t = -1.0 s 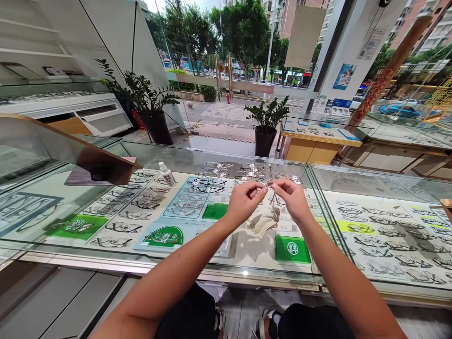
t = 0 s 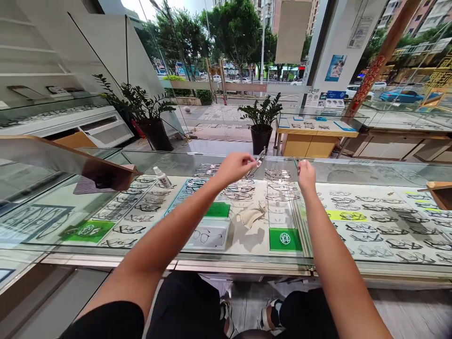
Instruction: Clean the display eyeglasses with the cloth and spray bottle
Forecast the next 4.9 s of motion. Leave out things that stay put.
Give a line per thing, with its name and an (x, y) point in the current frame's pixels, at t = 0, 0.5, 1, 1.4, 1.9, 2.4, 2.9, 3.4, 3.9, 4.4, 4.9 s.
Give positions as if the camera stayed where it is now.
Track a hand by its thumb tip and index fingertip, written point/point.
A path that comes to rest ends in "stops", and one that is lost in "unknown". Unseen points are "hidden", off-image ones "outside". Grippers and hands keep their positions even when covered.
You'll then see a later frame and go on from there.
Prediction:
thin metal-framed eyeglasses: (257, 163) (284, 151) (286, 142) (261, 137) (258, 117) (254, 120) stops
left hand: (258, 165)/(255, 168) (281, 157)/(282, 156) (286, 139)/(282, 143) (263, 131)/(258, 138) (215, 108)/(224, 103) (214, 119)/(212, 119) (210, 123)/(208, 119) (209, 122)/(209, 119) (213, 121)/(212, 121) stops
right hand: (303, 156)/(299, 167) (324, 162)/(317, 174) (284, 165)/(284, 155) (266, 159)/(260, 155) (294, 119)/(299, 114) (293, 123)/(298, 118) (293, 127)/(293, 119) (293, 125)/(294, 118) (297, 123)/(296, 120) (295, 122)/(294, 119) (294, 122)/(293, 118)

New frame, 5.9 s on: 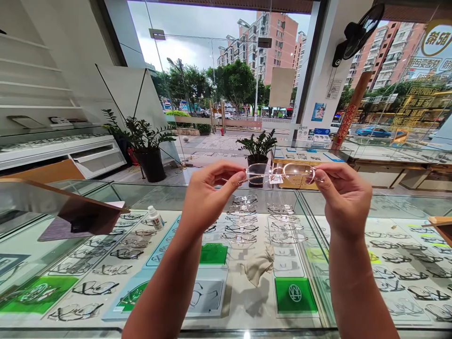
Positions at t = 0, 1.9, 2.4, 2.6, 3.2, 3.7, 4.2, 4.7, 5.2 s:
thin metal-framed eyeglasses: (280, 174) (288, 193) hidden hidden hidden hidden hidden hidden hidden
beige cleaning cloth: (257, 266) (257, 266) (257, 266) (257, 266) (265, 261) (260, 269) (256, 274) (263, 291) (252, 260)
left hand: (248, 176)/(246, 173) (283, 193)/(282, 194) unknown
right hand: (313, 173)/(314, 171) (342, 168)/(329, 185) (391, 166)/(358, 191) (391, 167)/(366, 195) (278, 208)/(300, 223) (264, 274)/(272, 274) (270, 270)/(277, 276) (257, 287)/(265, 291) (282, 270)/(285, 280)

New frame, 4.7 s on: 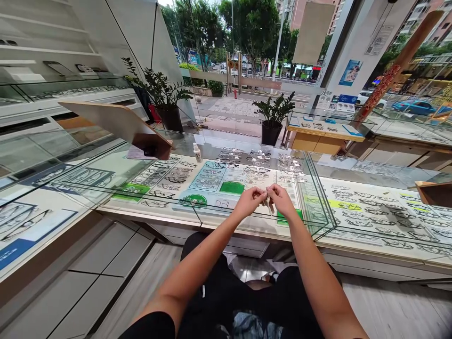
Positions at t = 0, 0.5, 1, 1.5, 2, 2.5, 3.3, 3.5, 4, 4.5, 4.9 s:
beige cleaning cloth: (268, 201) (262, 182) (249, 182) (253, 199) (254, 191) (249, 196) (247, 198) (244, 198) (244, 198) (247, 199) (248, 198)
left hand: (267, 195)/(263, 197) (244, 180)/(242, 182) (227, 178)/(224, 180) (248, 196)/(243, 188) (233, 179)/(229, 181) (226, 195)/(217, 184) (232, 191)/(237, 186) (226, 188)/(231, 183) (224, 200)/(225, 180) (222, 210)/(226, 182) (221, 210)/(227, 180)
right hand: (266, 187)/(270, 195) (283, 180)/(284, 189) (283, 190)/(285, 198) (265, 203)/(273, 206) (282, 197)/(286, 202) (278, 202)/(283, 205) (267, 217)/(266, 215) (269, 218)/(267, 216) (275, 219)/(274, 221) (272, 206)/(273, 192) (272, 212)/(271, 188)

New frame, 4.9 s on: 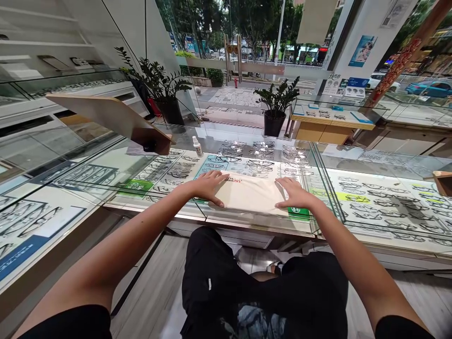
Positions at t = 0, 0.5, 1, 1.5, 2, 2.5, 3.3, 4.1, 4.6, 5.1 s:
thin metal-framed eyeglasses: hidden hidden hidden hidden hidden hidden (272, 144) (273, 150) (269, 151) (273, 153)
left hand: (223, 206)/(229, 175) (247, 210)/(251, 183) (241, 204)/(240, 179) (231, 209)/(233, 179) (238, 188)/(231, 172) (260, 165)/(260, 167) (271, 143)/(268, 147) (271, 149)/(270, 153) (270, 151)/(269, 156) (273, 152)/(271, 156)
right hand: (276, 207)/(275, 182) (276, 204)/(276, 196) (274, 195)/(277, 185) (276, 201)/(279, 186) (274, 192)/(278, 182) (285, 182)/(284, 182) (277, 145)/(276, 149) (278, 149)/(278, 153) (292, 143)/(292, 141) (276, 150)/(276, 154)

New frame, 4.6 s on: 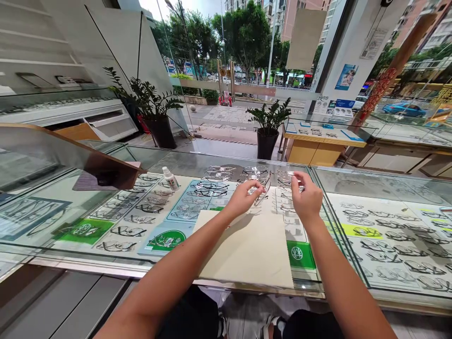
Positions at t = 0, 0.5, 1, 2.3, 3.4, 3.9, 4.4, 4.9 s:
thin metal-framed eyeglasses: (263, 187) (269, 191) (267, 190) (267, 186) (284, 180) (290, 178) (276, 190) (266, 202)
small white spray bottle: (170, 179) (170, 179) (170, 179) (170, 179) (165, 180) (221, 152) (249, 185) (254, 187)
left hand: (264, 188)/(263, 194) (269, 190)/(267, 195) (259, 180)/(258, 184) (267, 189)/(267, 191) (177, 176)/(167, 174) (231, 154)/(229, 154) (247, 172)/(254, 188) (259, 182)/(256, 189)
right hand: (293, 179)/(292, 175) (272, 188)/(272, 192) (279, 184)/(281, 190) (262, 198)/(261, 191) (285, 185)/(278, 183) (290, 182)/(283, 181) (277, 187)/(269, 190) (266, 195)/(258, 201)

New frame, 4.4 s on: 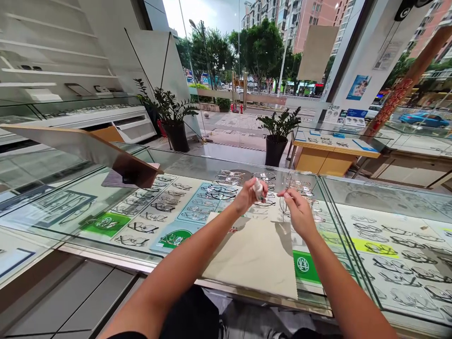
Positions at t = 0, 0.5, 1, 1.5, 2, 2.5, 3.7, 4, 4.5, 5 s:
thin metal-framed eyeglasses: (285, 197) (274, 207) (286, 204) (299, 188) (311, 178) (312, 177) (312, 179) (314, 179) (313, 180) (302, 195)
beige cleaning cloth: (253, 253) (253, 253) (253, 253) (253, 253) (253, 253) (253, 253) (252, 253) (253, 256) (247, 248) (256, 211)
small white spray bottle: (258, 190) (263, 193) (267, 197) (243, 173) (204, 181) (176, 187) (180, 190) stops
left hand: (258, 178)/(263, 193) (268, 188)/(265, 194) (274, 195)/(269, 199) (253, 174)/(250, 174) unknown
right hand: (285, 194)/(278, 196) (275, 201)/(266, 206) (289, 191)/(279, 194) (294, 188)/(286, 190) (306, 184)/(299, 186) (307, 184)/(301, 186) (306, 184)/(299, 187) (305, 184)/(298, 187) (306, 184)/(298, 187) (297, 191)/(289, 195)

